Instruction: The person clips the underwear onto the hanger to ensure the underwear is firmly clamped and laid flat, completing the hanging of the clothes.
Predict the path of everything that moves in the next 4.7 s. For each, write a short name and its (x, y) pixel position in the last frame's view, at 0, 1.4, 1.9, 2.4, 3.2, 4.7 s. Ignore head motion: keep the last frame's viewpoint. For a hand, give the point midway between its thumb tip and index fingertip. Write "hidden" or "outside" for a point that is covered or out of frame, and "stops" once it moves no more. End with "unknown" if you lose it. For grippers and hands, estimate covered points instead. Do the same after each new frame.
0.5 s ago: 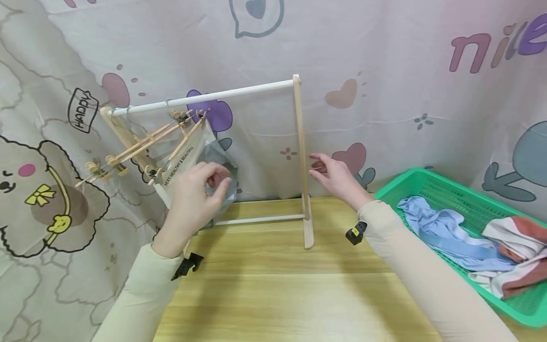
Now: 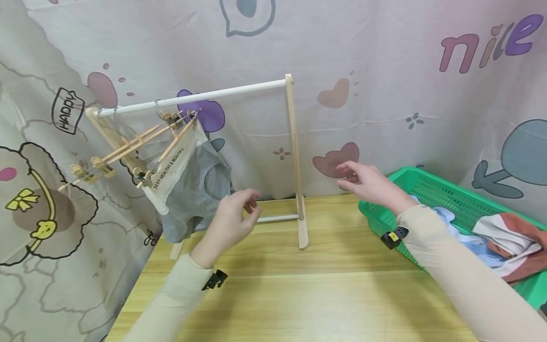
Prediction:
light blue underwear: (468, 246) (431, 234) (433, 233) (436, 231) (431, 215) (327, 256)
left hand: (254, 206) (313, 266) (320, 274) (335, 285) (349, 274) (304, 252)
right hand: (333, 177) (429, 236) unknown

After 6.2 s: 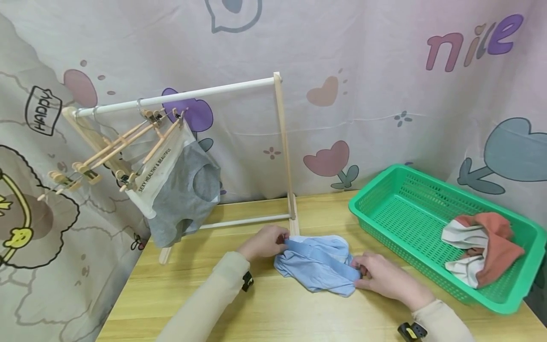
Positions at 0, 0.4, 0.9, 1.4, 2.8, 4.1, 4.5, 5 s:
light blue underwear: (316, 264) (324, 256) (317, 277) (317, 279) (299, 290) (332, 297) stops
left hand: (281, 248) (279, 231) (256, 248) (272, 249) (248, 248) (286, 234) (295, 249) (305, 276)
right hand: (350, 284) (363, 267) (340, 335) (332, 327) (328, 341) (394, 340) (333, 263) (317, 249)

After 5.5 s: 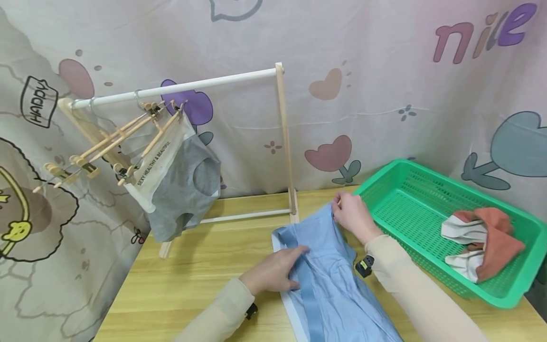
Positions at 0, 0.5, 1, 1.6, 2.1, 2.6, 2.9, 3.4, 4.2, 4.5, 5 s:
light blue underwear: (332, 280) (325, 282) (325, 282) (315, 285) (319, 277) (320, 276) (317, 275) (315, 275) (320, 280) stops
left hand: (300, 271) (279, 246) (271, 227) (275, 232) (271, 234) (270, 233) (269, 231) (268, 227) (286, 263) (281, 270) (278, 270)
right hand: (330, 205) (327, 217) (331, 232) (302, 269) outside outside outside (335, 320) (316, 239) (319, 239) (334, 242)

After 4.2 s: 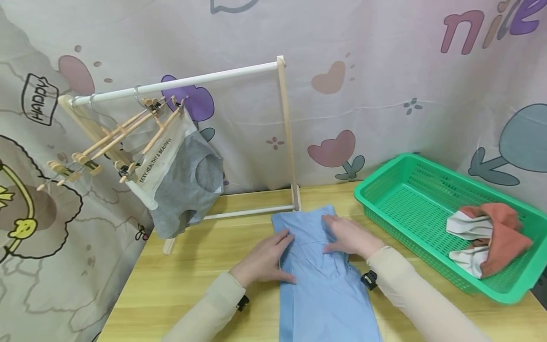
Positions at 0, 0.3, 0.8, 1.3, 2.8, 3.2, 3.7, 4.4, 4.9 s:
left hand: (289, 260) (284, 266) (281, 266) (282, 267) (282, 265) (281, 237) stops
right hand: (319, 236) (322, 235) (338, 239) (342, 258) (345, 248) (308, 303) (295, 341) (277, 338) outside

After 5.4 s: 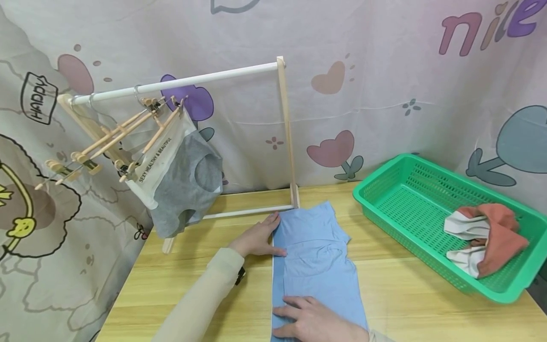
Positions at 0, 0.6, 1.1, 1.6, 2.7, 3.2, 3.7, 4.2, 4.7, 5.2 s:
light blue underwear: (315, 273) (312, 265) (306, 269) (310, 271) (308, 271) (293, 303) stops
right hand: outside (295, 308) (322, 281) (312, 230) (317, 216) (314, 221) (299, 227) (286, 218) (267, 219) (244, 223)

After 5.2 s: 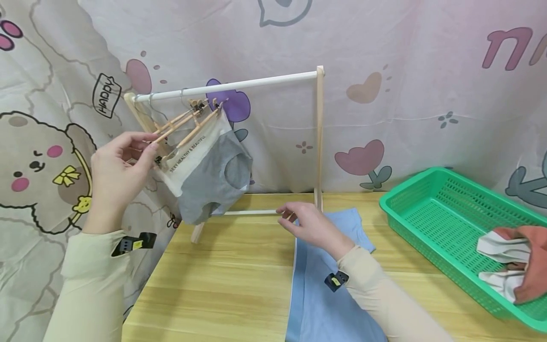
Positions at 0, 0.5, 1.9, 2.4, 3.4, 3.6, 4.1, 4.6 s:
wooden clip hanger: (167, 128) (163, 129) (163, 131) (164, 130) (163, 131) (159, 133) (145, 144) (132, 186)
left hand: (147, 141) (123, 142) (139, 150) (154, 144) (143, 144) (138, 144) (118, 158) (105, 202)
right hand: (272, 220) (263, 223) (260, 229) (261, 229) (259, 228) (258, 228) (260, 228) (262, 231)

